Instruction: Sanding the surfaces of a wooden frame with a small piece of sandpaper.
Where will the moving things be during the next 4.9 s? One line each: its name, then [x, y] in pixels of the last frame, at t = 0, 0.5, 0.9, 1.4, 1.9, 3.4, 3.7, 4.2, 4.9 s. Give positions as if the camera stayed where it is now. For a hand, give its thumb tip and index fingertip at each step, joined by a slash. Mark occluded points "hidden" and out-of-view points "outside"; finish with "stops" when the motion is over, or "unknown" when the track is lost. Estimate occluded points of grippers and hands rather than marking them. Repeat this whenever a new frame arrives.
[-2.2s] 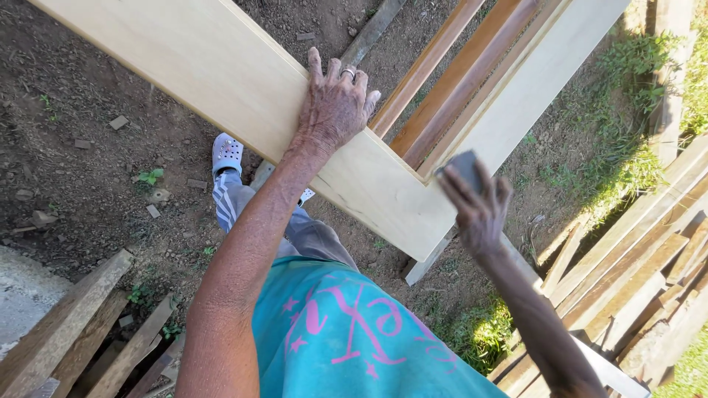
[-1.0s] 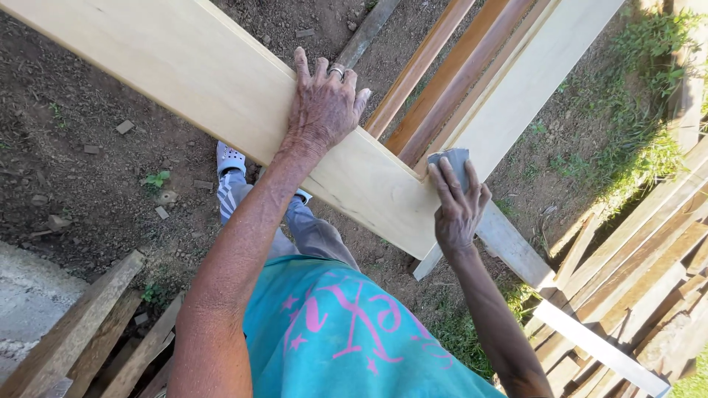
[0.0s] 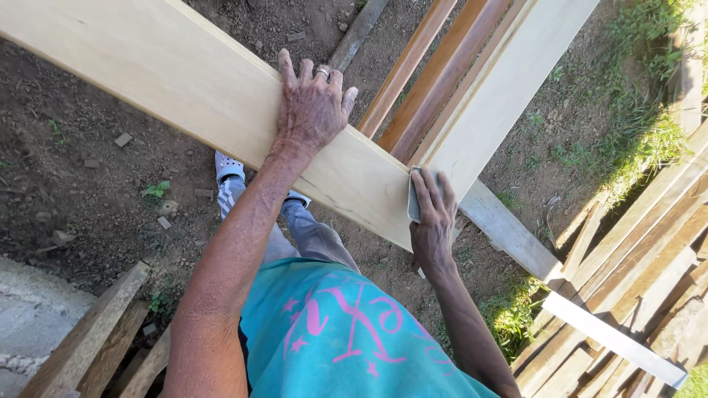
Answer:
folded gray sandpaper: [421, 195] [424, 203] [420, 193] [434, 197] [418, 196] [440, 163] [432, 168] [438, 167] [434, 174]
right hand: [417, 215]/[417, 173] [424, 223]/[415, 181] [420, 220]/[415, 176] [434, 215]/[420, 179] [424, 216]/[403, 181] [438, 185]/[414, 161] [445, 164]/[421, 150] [438, 184]/[415, 162] [454, 180]/[426, 153]

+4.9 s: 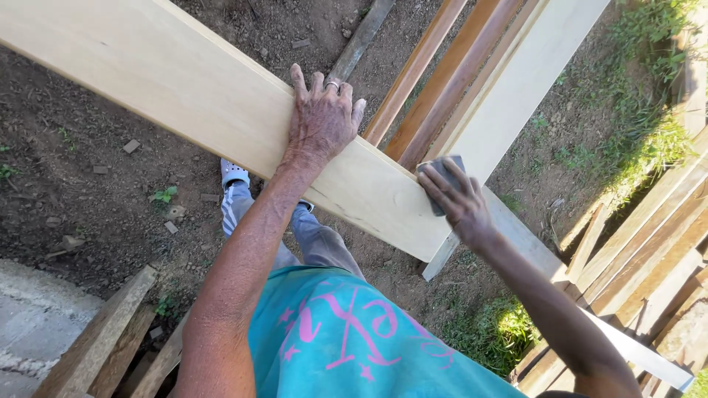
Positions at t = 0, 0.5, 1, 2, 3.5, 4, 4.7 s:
folded gray sandpaper: [442, 182] [456, 159] [440, 178] [435, 171] [442, 197] [436, 208] [481, 159]
left hand: [363, 102]/[343, 87] [364, 103]/[343, 90] [360, 98]/[339, 86] [357, 100]/[336, 88] [358, 97]/[339, 88] [357, 98]/[339, 89] [368, 112]/[358, 92]
right hand: [462, 188]/[434, 162] [456, 179]/[431, 161] [438, 198]/[417, 174] [433, 191]/[413, 173] [435, 211]/[426, 183] [437, 216]/[423, 190] [466, 184]/[480, 150]

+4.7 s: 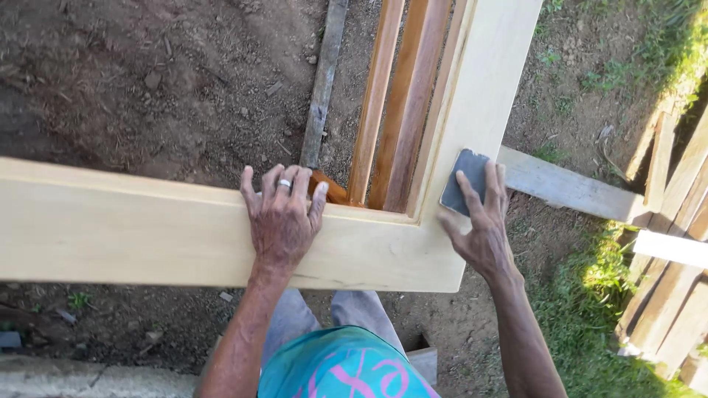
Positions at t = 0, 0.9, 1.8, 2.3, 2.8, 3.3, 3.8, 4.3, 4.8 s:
folded gray sandpaper: [466, 182] [470, 190] [438, 141] [445, 140] [469, 33] [446, 109] [429, 157] [433, 164] [455, 82]
left hand: [322, 188]/[306, 172] [228, 183]/[208, 159] [229, 182]/[209, 156] [232, 179]/[211, 152] [236, 181]/[213, 152] [234, 182]/[212, 153] [231, 184]/[210, 157] stops
right hand: [459, 212]/[461, 175] [457, 190]/[478, 179] [428, 142]/[441, 142] [437, 143]/[446, 148] [464, 53]/[466, 57] [435, 116]/[444, 118] [423, 165]/[428, 170] [426, 173]/[431, 178] [449, 93]/[459, 93]

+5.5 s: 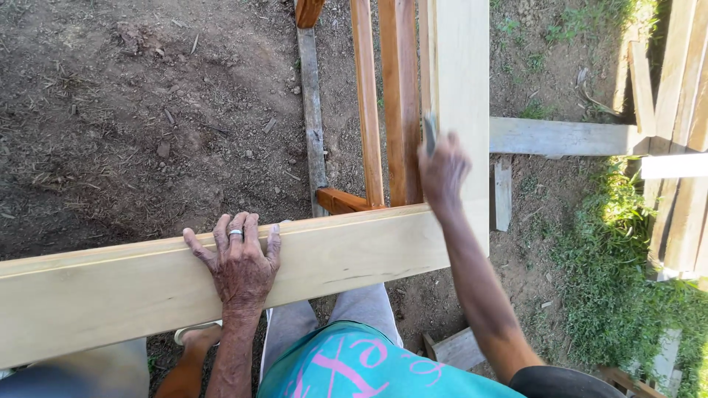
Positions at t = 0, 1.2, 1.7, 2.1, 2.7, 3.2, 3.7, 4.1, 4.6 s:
folded gray sandpaper: [429, 135] [431, 132] [429, 88] [427, 142] [419, 142] [419, 126] [418, 133] [414, 120] [415, 168]
left hand: [272, 230]/[252, 218] [270, 230]/[251, 219] [272, 230]/[253, 218] [271, 230]/[253, 219] [429, 155]/[418, 148] [425, 140]/[414, 140] [425, 142]/[413, 144] [422, 130]/[416, 133] [423, 171]/[414, 171]
right hand: [428, 146]/[433, 155] [425, 144]/[434, 148] [427, 98]/[432, 103] [423, 158]/[435, 141] [424, 172]/[438, 141] [456, 179]/[489, 163] [457, 180]/[488, 165] stops

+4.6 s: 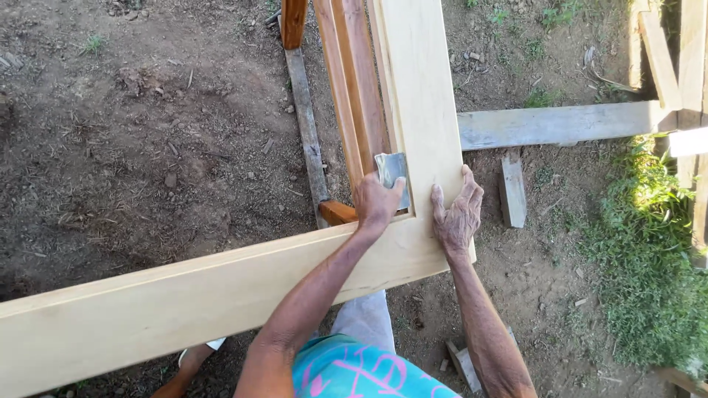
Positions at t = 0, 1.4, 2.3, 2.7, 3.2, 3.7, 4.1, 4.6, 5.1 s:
folded gray sandpaper: [393, 177] [349, 107] [403, 188] [408, 188] [415, 191] [422, 202] [427, 205] [427, 213] [441, 209]
left hand: [401, 179]/[393, 181] [362, 110]/[357, 113] [413, 193]/[394, 196] [418, 199]/[396, 184] [422, 204]/[407, 191] [429, 213]/[422, 199] [428, 210]/[419, 210] [423, 219]/[423, 210] [420, 215]/[432, 213]
right hand: [435, 189]/[468, 170] [409, 154]/[425, 120] [482, 230]/[470, 228] [483, 229]/[468, 229] [484, 229]/[470, 227] [482, 231]/[466, 232] [483, 230]/[467, 226] [481, 231]/[465, 231] [481, 230]/[462, 238]

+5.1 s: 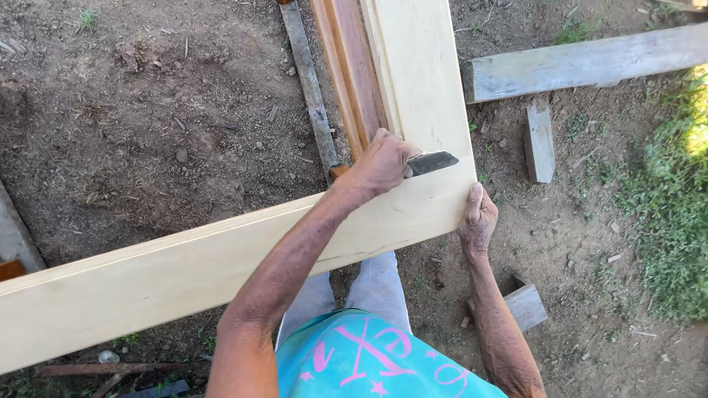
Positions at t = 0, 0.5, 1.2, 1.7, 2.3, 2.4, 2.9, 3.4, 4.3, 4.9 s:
folded gray sandpaper: [429, 164] [426, 164] [383, 145] [376, 131] [379, 148] [377, 150] [285, 153] [279, 152] [275, 156] [372, 157]
left hand: [407, 172]/[420, 169] [404, 162]/[414, 166] [399, 165]/[382, 148] [390, 148]/[375, 149] [395, 158]/[390, 153] [395, 154]/[388, 141] [295, 158]/[277, 159] [289, 156]/[274, 158] [285, 159]/[269, 161] [376, 172]/[368, 162]
right hand: [478, 185]/[461, 194] [475, 186]/[459, 197] [470, 187]/[455, 193] [470, 187]/[453, 194] [457, 182]/[480, 156] [455, 181]/[476, 155] [399, 171]/[378, 173] [377, 166]/[380, 170] [376, 176]/[380, 170] [384, 104]/[396, 77]

